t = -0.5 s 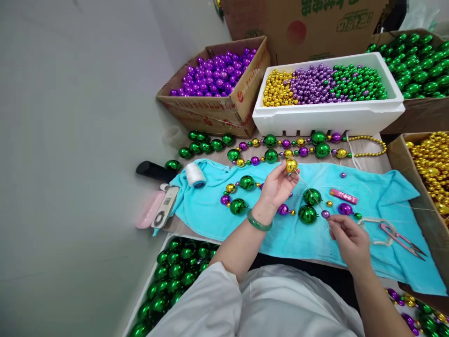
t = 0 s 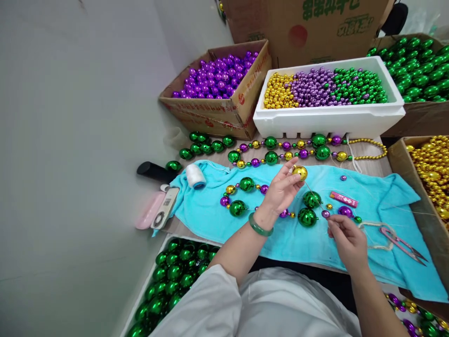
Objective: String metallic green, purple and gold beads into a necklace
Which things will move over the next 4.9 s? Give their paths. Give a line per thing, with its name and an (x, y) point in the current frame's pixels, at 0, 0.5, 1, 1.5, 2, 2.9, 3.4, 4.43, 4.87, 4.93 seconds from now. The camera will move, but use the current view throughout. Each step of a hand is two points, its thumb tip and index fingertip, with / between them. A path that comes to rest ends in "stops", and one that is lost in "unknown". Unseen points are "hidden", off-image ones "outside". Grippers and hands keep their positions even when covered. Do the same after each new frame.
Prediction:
long beading needle with thread: (314, 196) (319, 196) (352, 178) (353, 180) (360, 174) (335, 182) (324, 188) (327, 190) (325, 183) (324, 183)
large gold bead: (300, 174) (306, 175) (355, 194) (358, 194) (364, 187) (346, 199) (336, 202) (334, 197) (333, 194) (333, 193)
small green bead: hidden hidden hidden hidden (359, 104) (321, 155) (306, 164) (322, 177) stops
small lilac bead: (326, 214) (328, 210) (358, 204) (362, 204) (368, 199) (353, 210) (344, 211) (341, 208) stops
left hand: (302, 177)/(298, 159) (312, 183)/(305, 161) (328, 145)/(336, 136) (342, 87)/(345, 87) (359, 97)/(371, 96) (319, 151)/(328, 151) (303, 161)/(310, 161) (317, 177)/(321, 170) (222, 93)/(224, 90) (215, 89)/(217, 88)
right hand: (330, 222)/(327, 221) (331, 218)/(329, 217) (356, 209)/(354, 209) (363, 209)/(359, 208) (369, 207)/(367, 204) (354, 217)/(353, 217) (347, 219)/(345, 218) (343, 212)/(341, 213) unknown

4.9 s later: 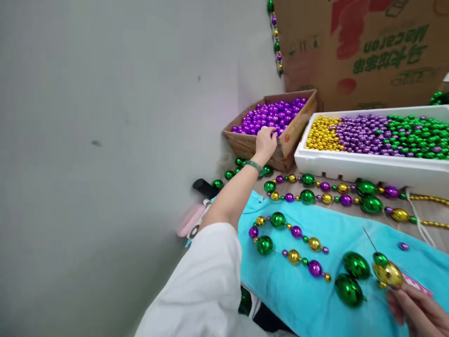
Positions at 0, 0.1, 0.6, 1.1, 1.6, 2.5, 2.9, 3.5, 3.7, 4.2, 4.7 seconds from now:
long beading needle with thread: (380, 250) (379, 249) (375, 238) (369, 240) (359, 252) (366, 264) (373, 274) (398, 265) (397, 260) (436, 255) (440, 260)
large gold bead: (392, 272) (392, 271) (395, 269) (389, 274) (382, 287) (378, 287) (382, 292) (388, 313) (375, 301) (386, 309) (386, 309)
small green bead: (381, 248) (381, 248) (382, 248) (376, 252) (369, 268) (369, 270) (375, 278) hidden hidden hidden hidden
large purple bead: hidden hidden hidden (330, 188) (333, 216) (344, 229) (363, 260) (380, 293) (377, 289) (400, 331) (400, 331)
small lilac bead: (404, 296) (403, 296) (402, 294) (401, 292) (398, 312) (393, 311) (396, 313) (382, 318) (378, 312) (371, 299) (371, 299)
left hand: (275, 134)/(276, 131) (269, 130)/(270, 128) (278, 131)/(277, 126) (331, 179)/(334, 173) (328, 214)/(341, 214) (342, 231)/(350, 223) (368, 257)/(376, 256) (422, 274)/(434, 279) (421, 257)/(430, 260) (325, 144)/(326, 142) (324, 147)/(325, 143)

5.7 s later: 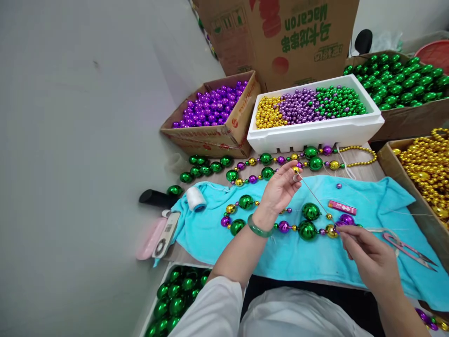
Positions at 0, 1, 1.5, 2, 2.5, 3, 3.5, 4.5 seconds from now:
long beading needle with thread: (319, 201) (316, 202) (326, 196) (335, 191) (316, 209) (327, 213) (325, 215) (336, 220)
small gold bead: (296, 169) (292, 175) (317, 192) (343, 209) (332, 233) (344, 236) (342, 238) (343, 232)
extra-large green bead: (217, 168) (217, 168) (217, 168) (217, 168) (291, 181) (298, 181) (296, 182) (316, 196)
left hand: (295, 170)/(295, 164) (293, 181)/(286, 159) (227, 162)/(225, 159) (223, 172)/(216, 164) (283, 176)/(291, 176) (290, 177)/(303, 178) (289, 178)/(301, 179) (318, 204)/(313, 182)

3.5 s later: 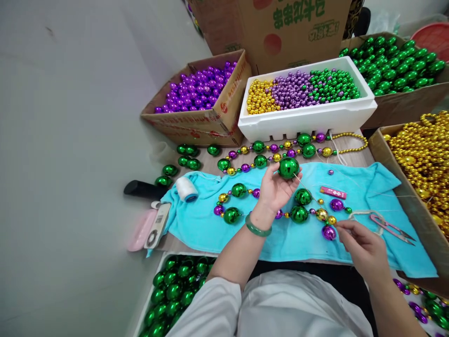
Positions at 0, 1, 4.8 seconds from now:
long beading needle with thread: (316, 200) (327, 205) (365, 171)
small gold bead: (332, 221) (333, 215) (287, 214)
extra-large green bead: (288, 168) (308, 181) (306, 222)
left hand: (281, 164)/(293, 165) (309, 188)/(305, 168) (281, 100)/(283, 96)
right hand: (338, 229)/(335, 228) (337, 223)/(335, 221) (366, 195)/(364, 190)

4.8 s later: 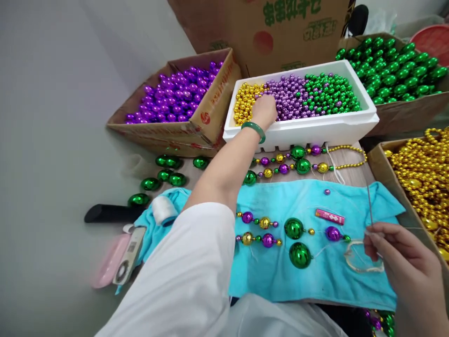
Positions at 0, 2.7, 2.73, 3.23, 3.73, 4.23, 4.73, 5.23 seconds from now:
long beading needle with thread: (370, 206) hidden hidden (312, 228) (311, 226) (325, 230) (338, 201) (340, 199)
large gold bead: hidden (427, 256) (382, 230) (287, 196) (287, 198) (317, 222) (343, 217) (346, 213)
small lilac bead: hidden hidden hidden (327, 250) (326, 248) (328, 241) (347, 229) (352, 226)
left hand: (272, 110)/(274, 105) (442, 275)/(441, 242) (395, 248)/(391, 221) (280, 194)/(288, 195) (285, 200)/(284, 191) (324, 241)/(318, 210) (330, 110)/(331, 109) unknown
right hand: (372, 239)/(369, 230) (348, 248)/(341, 244) (349, 250)/(342, 246) (333, 263)/(330, 258) (332, 261)/(329, 256) (333, 253)/(330, 247) (352, 238)/(345, 234) (356, 233)/(350, 231)

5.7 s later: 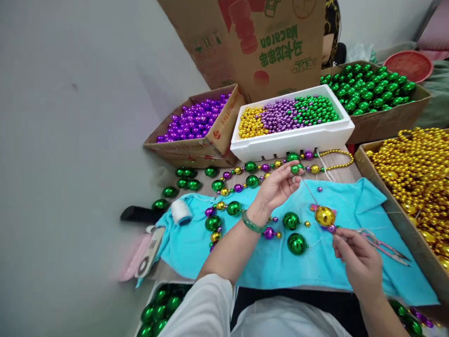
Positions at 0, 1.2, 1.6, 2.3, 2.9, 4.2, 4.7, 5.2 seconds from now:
long beading needle with thread: (312, 197) (292, 217) (317, 213) (394, 243) outside hidden hidden hidden
extra-large green bead: (297, 243) (297, 243) (297, 243) hidden hidden hidden hidden (276, 241)
large gold bead: (325, 216) (306, 231) (319, 253) (313, 261) (311, 262) hidden hidden (269, 244)
small green bead: (295, 168) (293, 222) (305, 238) (322, 260) hidden hidden hidden (266, 229)
small lilac bead: (333, 228) (313, 242) hidden hidden hidden hidden hidden hidden
left hand: (293, 169)/(297, 164) (291, 215)/(297, 216) (320, 217)/(324, 220) (340, 262)/(340, 263) (335, 258)/(332, 264) (319, 270)/(317, 277) (327, 277)/(323, 283) (274, 219)/(275, 222)
right hand: (335, 237)/(332, 234) (314, 249)/(315, 241) (328, 239)/(325, 225) (406, 239)/(402, 237) outside outside (372, 240)/(368, 240) (369, 246)/(364, 244)

